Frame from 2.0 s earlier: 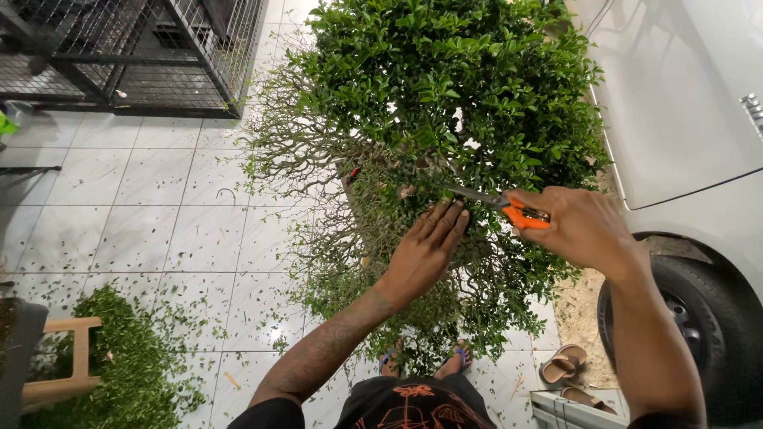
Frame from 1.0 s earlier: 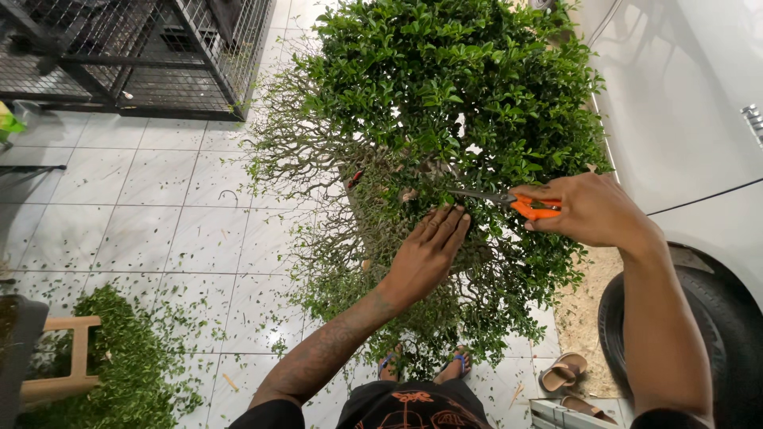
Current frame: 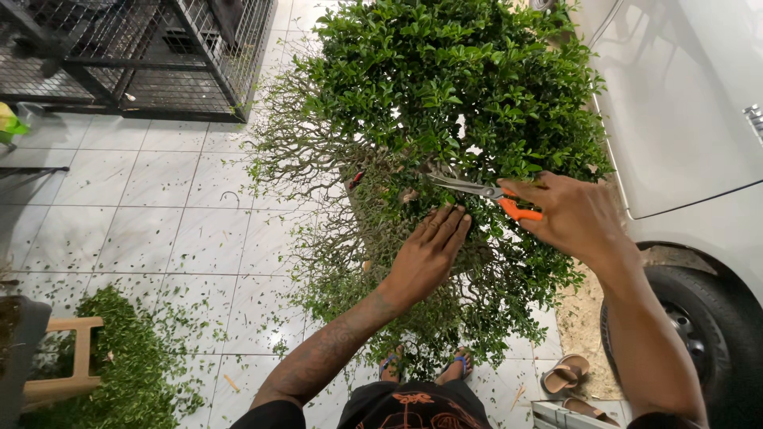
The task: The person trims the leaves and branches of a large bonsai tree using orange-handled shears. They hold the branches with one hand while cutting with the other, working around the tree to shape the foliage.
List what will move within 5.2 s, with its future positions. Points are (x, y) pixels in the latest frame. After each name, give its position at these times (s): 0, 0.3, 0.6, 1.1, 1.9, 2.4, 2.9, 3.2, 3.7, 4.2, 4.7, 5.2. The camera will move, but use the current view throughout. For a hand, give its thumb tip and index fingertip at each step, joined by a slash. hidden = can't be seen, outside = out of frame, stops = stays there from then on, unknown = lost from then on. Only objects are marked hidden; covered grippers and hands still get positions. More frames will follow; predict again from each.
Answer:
orange-handled shears: (494, 193) (490, 193) (492, 195) (489, 194) (487, 191) (531, 200) (561, 225) (555, 233) (544, 221) (535, 218) stops
left hand: (441, 250)/(468, 218) (440, 248)/(468, 219) (444, 249)/(468, 219) (455, 244)/(469, 221) (457, 242)/(470, 221) (448, 245)/(471, 213) (491, 223)/(488, 175) (482, 235)/(479, 192) (479, 226)/(476, 201) stops
right hand: (522, 222)/(499, 182) (513, 227)/(496, 181) (511, 223)/(498, 183) (509, 224)/(500, 187) (512, 218)/(496, 183) (538, 237)/(547, 188) (560, 264)/(575, 214) (551, 271)/(568, 223) (562, 259)/(561, 218) (552, 244)/(547, 208) (547, 240)/(550, 211) (549, 246)/(551, 216)

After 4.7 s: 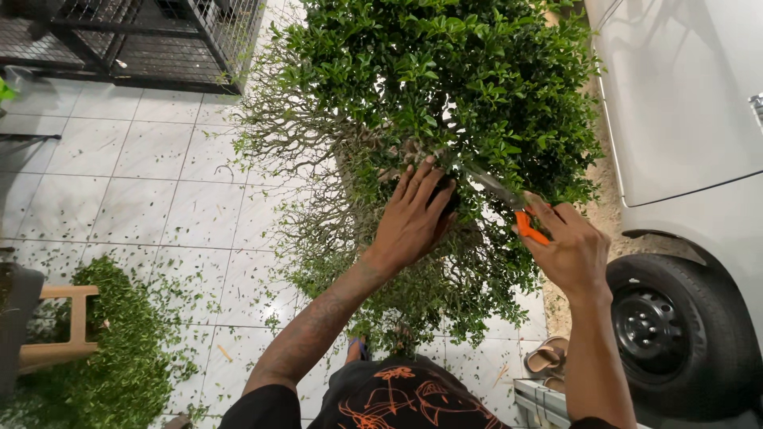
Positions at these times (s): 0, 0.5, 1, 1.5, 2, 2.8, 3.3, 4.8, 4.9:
orange-handled shears: (515, 201) (511, 203) (509, 204) (507, 202) (509, 209) (514, 205) (530, 216) (523, 206) (524, 203)
left hand: (456, 209)/(454, 182) (456, 210)/(454, 182) (456, 211)/(454, 184) (455, 213)/(452, 185) (455, 212)/(452, 185) (455, 212)/(451, 186) (464, 213)/(450, 159) (464, 207)/(454, 167) (465, 208)/(454, 168)
right hand: (526, 225)/(529, 196) (526, 231)/(529, 201) (530, 231)/(522, 199) (529, 232)/(521, 197) (524, 243)/(523, 205) (525, 239)/(528, 202) (524, 251)/(544, 208) (538, 225)/(539, 203) (539, 221)/(540, 199)

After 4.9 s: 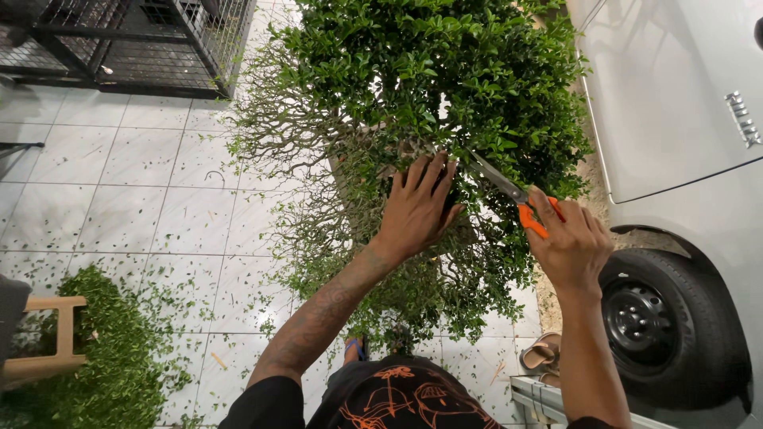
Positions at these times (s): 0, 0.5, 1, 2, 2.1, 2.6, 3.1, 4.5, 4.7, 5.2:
orange-handled shears: (520, 197) (514, 198) (529, 203) (528, 201) (527, 203) (533, 200) (538, 200) (525, 194) (529, 196) (514, 195)
right hand: (534, 214)/(535, 193) (530, 216)/(531, 195) (533, 229)/(543, 201) (530, 229)/(541, 196) (528, 230)/(539, 196) (528, 238)/(548, 191) (535, 238)/(553, 192) (524, 231)/(534, 189) (526, 236)/(539, 189) (510, 229)/(524, 188)

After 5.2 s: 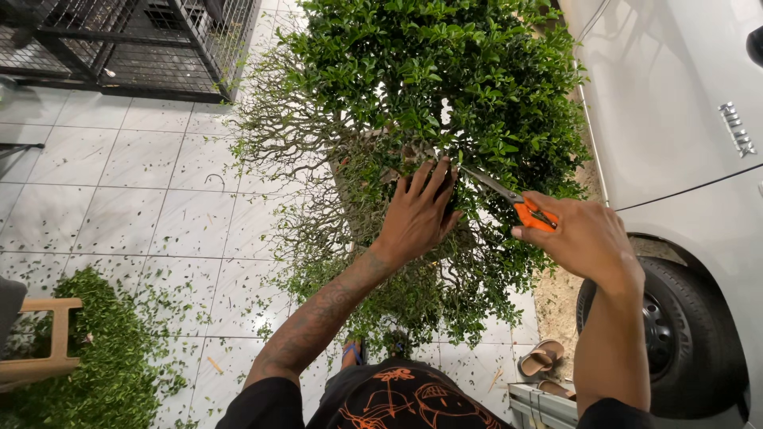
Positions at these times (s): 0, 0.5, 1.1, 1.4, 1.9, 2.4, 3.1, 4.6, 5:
orange-handled shears: (515, 198) (512, 200) (527, 168) (517, 163) (517, 165) (525, 158) (549, 183) (530, 218) (527, 219)
left hand: (464, 213)/(454, 170) (463, 214)/(453, 173) (465, 211)/(453, 170) (465, 211)/(451, 171) (465, 212)/(451, 173) (469, 208)/(451, 165) (453, 168)/(469, 140) (456, 170)/(454, 155) (463, 168)/(452, 151)
right hand: (511, 231)/(525, 191) (513, 231)/(522, 199) (543, 192)/(536, 169) (540, 184)/(525, 170) (545, 186)/(532, 184) (551, 182)/(532, 162) (566, 215)/(559, 184) (536, 256)/(535, 210) (532, 258)/(532, 211)

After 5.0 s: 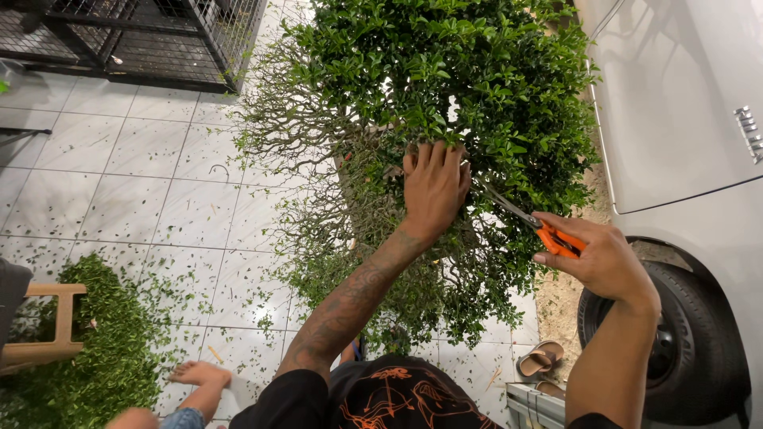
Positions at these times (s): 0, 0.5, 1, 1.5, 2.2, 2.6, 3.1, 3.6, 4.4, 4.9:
orange-handled shears: (533, 222) (535, 224) (534, 227) (534, 227) (521, 215) (522, 218) (539, 220) (527, 230) (497, 211) (498, 213)
left hand: (469, 168)/(458, 149) (457, 167)/(452, 139) (454, 165)/(456, 148) (438, 170)/(453, 157) (452, 169)/(443, 150) (454, 165)/(444, 154) (446, 173)/(442, 158) (436, 216)/(450, 188) (452, 201)/(442, 177) (433, 168)/(435, 147)
right hand: (537, 262)/(538, 214) (539, 264)/(539, 216) (537, 266)/(538, 218) (537, 269)/(539, 220) (520, 255)/(525, 205) (519, 259)/(526, 208) (534, 260)/(546, 211) (527, 270)/(533, 222) (510, 242)/(508, 208) (507, 243)/(506, 207)

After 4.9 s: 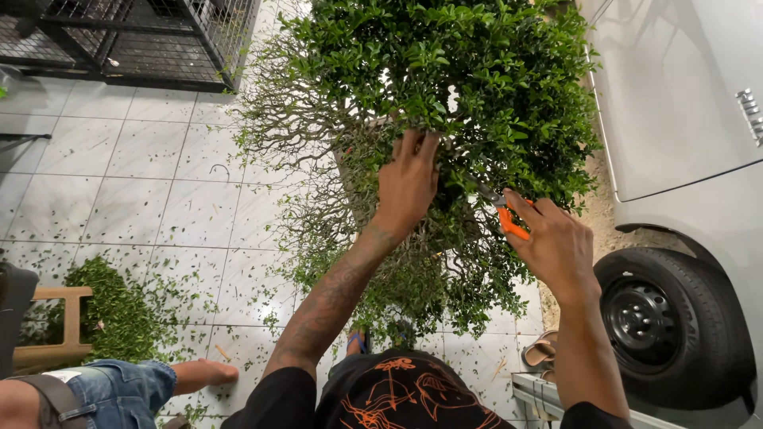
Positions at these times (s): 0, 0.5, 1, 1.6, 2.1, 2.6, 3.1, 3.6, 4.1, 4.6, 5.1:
orange-handled shears: (500, 203) (507, 208) (468, 210) (474, 207) (500, 216) (498, 206) (498, 200) (500, 207) (495, 201) (494, 199) (495, 193)
left hand: (434, 159)/(435, 138) (434, 179)/(440, 172) (431, 183)/(430, 176) (431, 186)/(433, 179) (435, 186)/(440, 181) stops
right hand: (510, 232)/(507, 196) (501, 244)/(515, 208) (458, 240)/(473, 208) (461, 238)/(480, 210) (508, 249)/(515, 207) (513, 241)/(509, 201) (517, 237)/(514, 196) (519, 243)/(513, 200) (514, 238)/(506, 193) (512, 234)/(508, 194) (511, 227)/(508, 188)

